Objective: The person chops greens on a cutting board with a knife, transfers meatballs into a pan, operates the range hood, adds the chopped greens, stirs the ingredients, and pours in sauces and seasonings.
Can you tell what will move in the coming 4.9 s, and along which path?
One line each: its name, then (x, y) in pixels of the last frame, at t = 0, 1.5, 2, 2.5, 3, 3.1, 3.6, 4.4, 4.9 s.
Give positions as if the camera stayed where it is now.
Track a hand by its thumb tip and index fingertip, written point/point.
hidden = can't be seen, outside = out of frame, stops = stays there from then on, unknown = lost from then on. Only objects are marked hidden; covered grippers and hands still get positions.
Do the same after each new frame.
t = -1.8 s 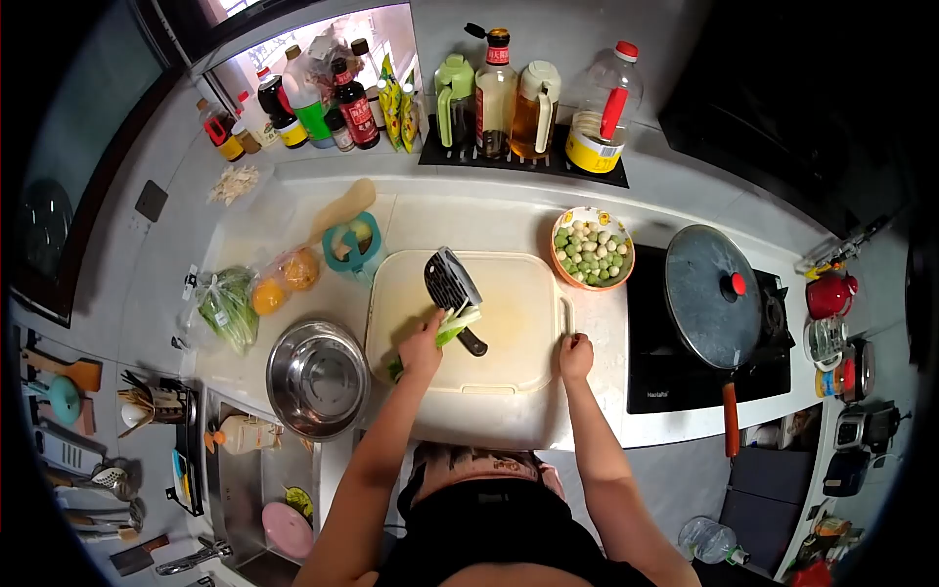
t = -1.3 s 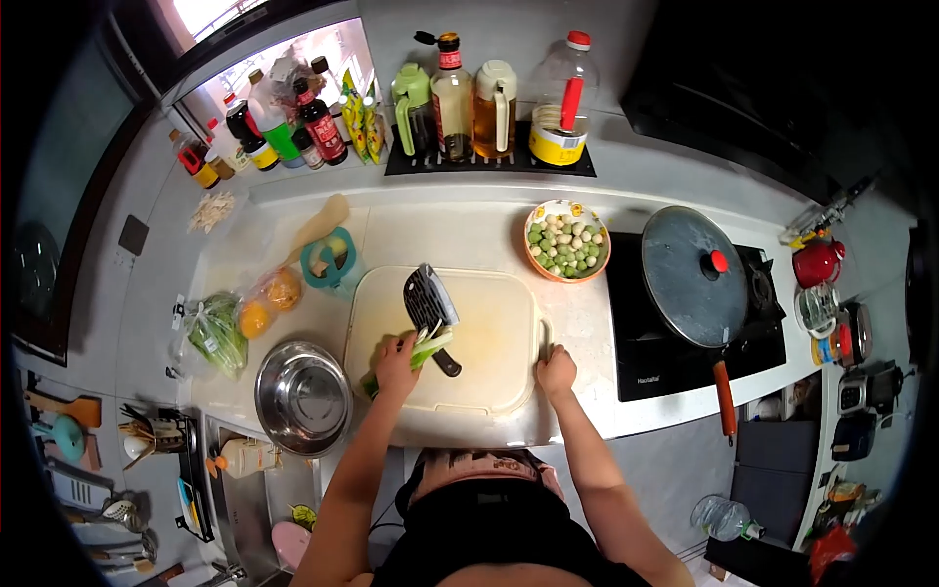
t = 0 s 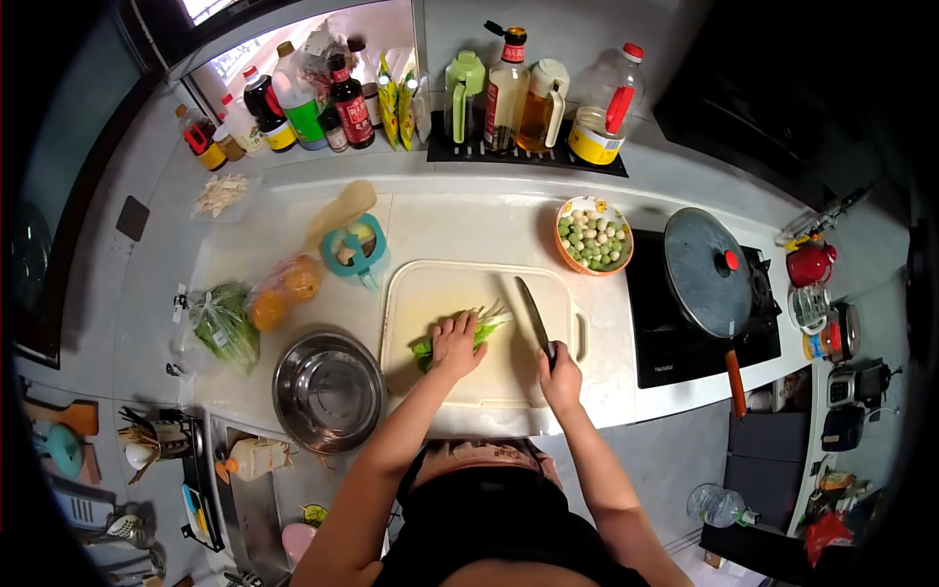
black kitchen knife: (536, 320) (492, 315) (482, 336) (482, 324) (474, 337) (468, 334) (477, 326) (469, 327) (452, 344)
left hand: (478, 343)/(475, 313) (473, 338)/(472, 323) (470, 338)/(468, 331) (464, 350)/(457, 331) (461, 350)/(460, 339) (461, 350)/(460, 339) (453, 348)/(452, 340) (445, 357)/(449, 343) (444, 349)/(443, 345)
right hand: (540, 355)/(552, 347) (502, 345)/(515, 344) (496, 370)/(512, 367) (494, 355)/(507, 354) (491, 370)/(507, 369) (484, 365)/(501, 364) (494, 357)/(506, 357) (483, 354)/(496, 353) (471, 375)/(487, 373)

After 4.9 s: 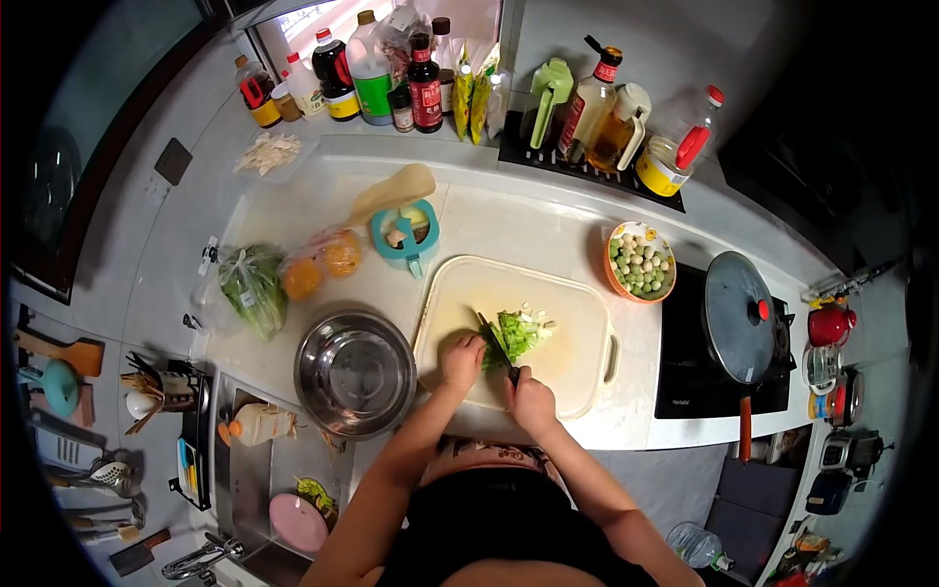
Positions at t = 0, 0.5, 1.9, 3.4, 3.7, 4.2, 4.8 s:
black kitchen knife: (499, 348) (509, 334) (489, 349) (487, 336) (484, 351) (489, 331) (542, 333)
left hand: (482, 349)/(481, 344) (476, 361)/(481, 346) (471, 346)/(471, 346) (460, 353)/(466, 348) (460, 350)/(461, 349) (474, 359)/(475, 349) (474, 328)/(475, 322)
right hand: (507, 380)/(523, 381) (517, 364)/(527, 364) (499, 381)/(514, 380) (499, 372)/(512, 366) (493, 382)/(510, 380) (497, 360)/(504, 363) (550, 382)/(555, 359)

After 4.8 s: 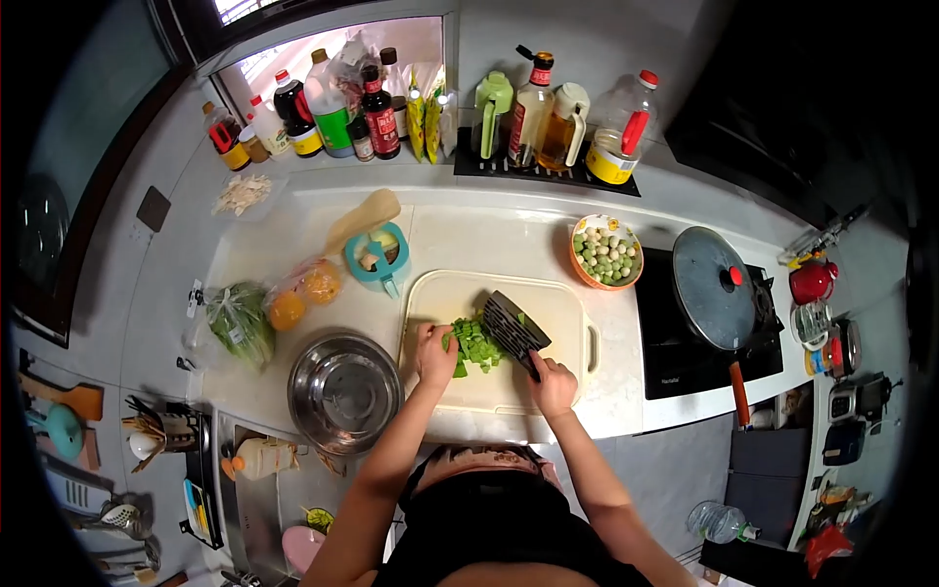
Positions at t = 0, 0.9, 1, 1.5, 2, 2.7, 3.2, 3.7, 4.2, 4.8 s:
black kitchen knife: (516, 332) (560, 337) (556, 337) (553, 346) stops
glass lid with red knob: (714, 288) (714, 288) (714, 288) (714, 288) (717, 289) (662, 308) (477, 383) (285, 437) (266, 475) (198, 354)
left hand: (451, 335)/(452, 329) (461, 335)/(465, 327) (465, 337)/(466, 332) (608, 323)/(608, 321) (716, 302)/(720, 295) (676, 315)/(679, 304) (484, 448)/(486, 433) (338, 574)/(330, 571) (315, 580)/(302, 576) (239, 477)/(231, 470)
right hand: (532, 377)/(532, 354) (559, 380)/(573, 357) (552, 381)/(566, 359) (659, 338)/(662, 332) (726, 282)/(739, 267) (665, 303)/(677, 288) (491, 371)/(506, 357) (297, 426)/(318, 421) (276, 470)/(280, 480) (208, 363)/(206, 370)

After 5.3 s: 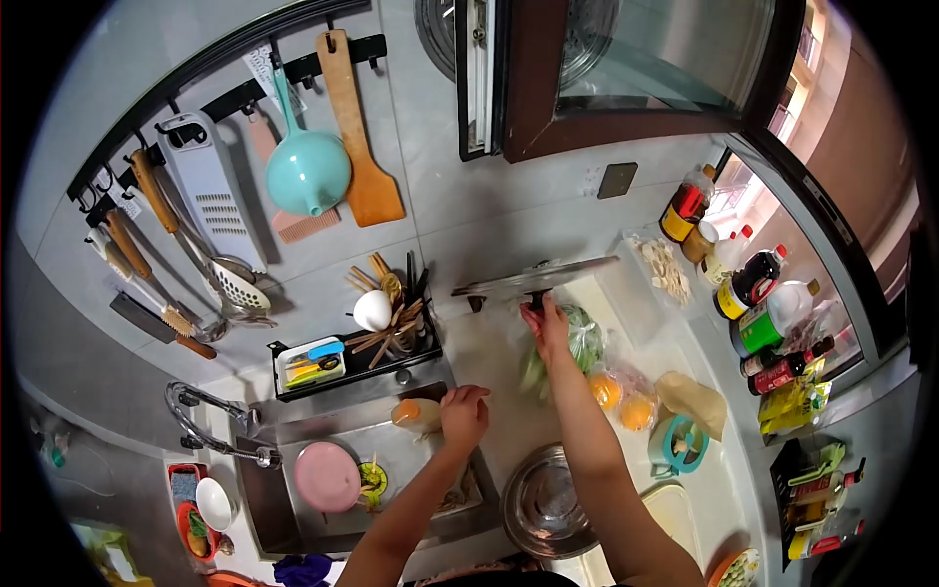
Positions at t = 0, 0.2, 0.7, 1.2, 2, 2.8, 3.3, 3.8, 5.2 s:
glass lid with red knob: (534, 277) (523, 260) (518, 251) stops
orange patterned bowl: (737, 569) (737, 569) (737, 569) (737, 569) (737, 569) (732, 572) outside hidden outside
green and white meatballs: (742, 572) (742, 572) (742, 572) (742, 572) (742, 572) (730, 578) outside hidden outside
left hand: (480, 402)/(487, 392) (490, 383)/(492, 360) (511, 354)/(498, 314) (493, 444)/(486, 403) outside (713, 585)/(707, 582) outside outside unknown
right hand: (547, 295)/(536, 300) (536, 276)/(530, 290) (532, 278)/(524, 279) (499, 390)/(499, 377) outside outside outside unknown

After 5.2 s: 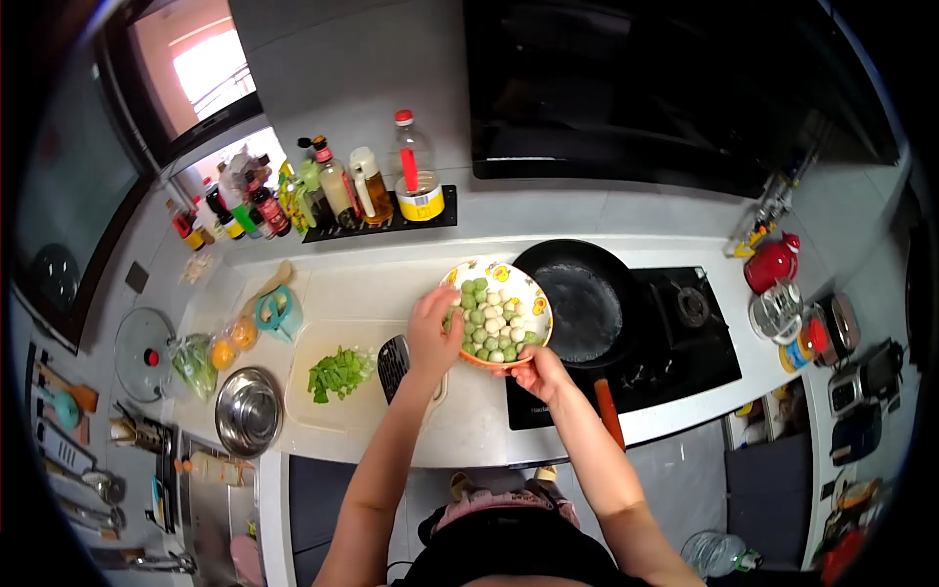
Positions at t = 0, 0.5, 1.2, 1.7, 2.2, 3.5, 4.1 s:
orange patterned bowl: (496, 313) (570, 289) (593, 277) (588, 263) (560, 256) (436, 286) (436, 286)
green and white meatballs: (494, 320) (573, 291) (573, 302) (568, 314) stops
left hand: (458, 319)/(453, 288) (515, 290)/(494, 273) (548, 289)/(545, 278) (547, 270)/(543, 249) (494, 263)/(484, 246) (389, 365)/(390, 358) (489, 372)/(495, 365)
right hand: (520, 352)/(503, 353) (603, 314)/(603, 300) (625, 286)/(630, 260) (625, 293)/(627, 253) (600, 282)/(608, 259) (436, 325)/(434, 325) (543, 375)/(544, 365)

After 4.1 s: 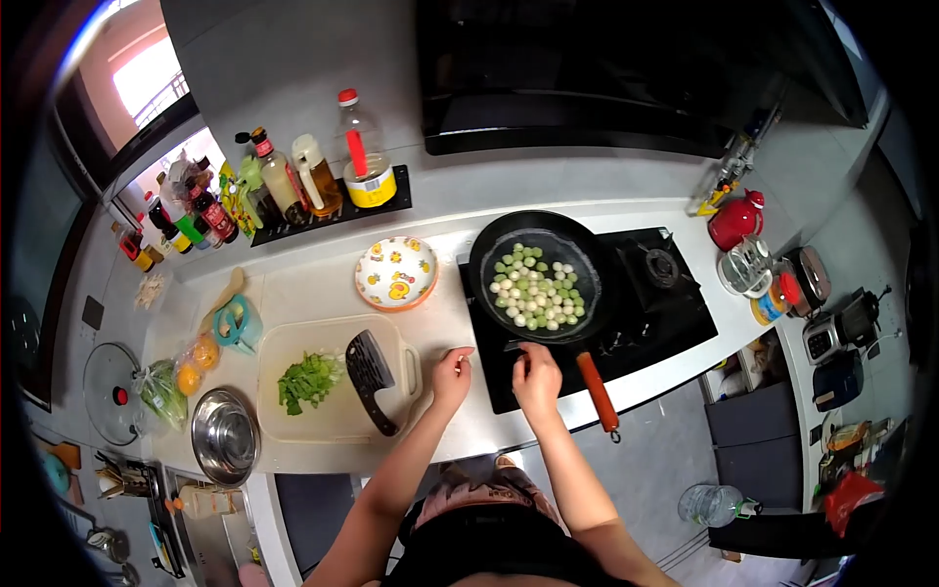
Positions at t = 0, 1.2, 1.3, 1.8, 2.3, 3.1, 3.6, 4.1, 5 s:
black pan with wooden handle: (538, 277) (540, 275) (540, 276) (544, 274) (547, 276) (561, 271) stops
left hand: (465, 359)/(470, 351) (526, 369)/(533, 363) (522, 370)/(531, 363) (527, 369)/(536, 362) (552, 366)/(562, 360) (764, 172)/(778, 136) (803, 107)/(816, 77) (758, 73)/(771, 30) (524, 321)/(519, 293)
right hand: (524, 357)/(524, 346) (587, 380)/(598, 375) (584, 382)/(595, 377) (591, 383)/(601, 375) (586, 386)/(600, 378) (783, 157)/(809, 123) (809, 84)/(830, 57) (775, 47)/(803, 19) (608, 330)/(613, 328)

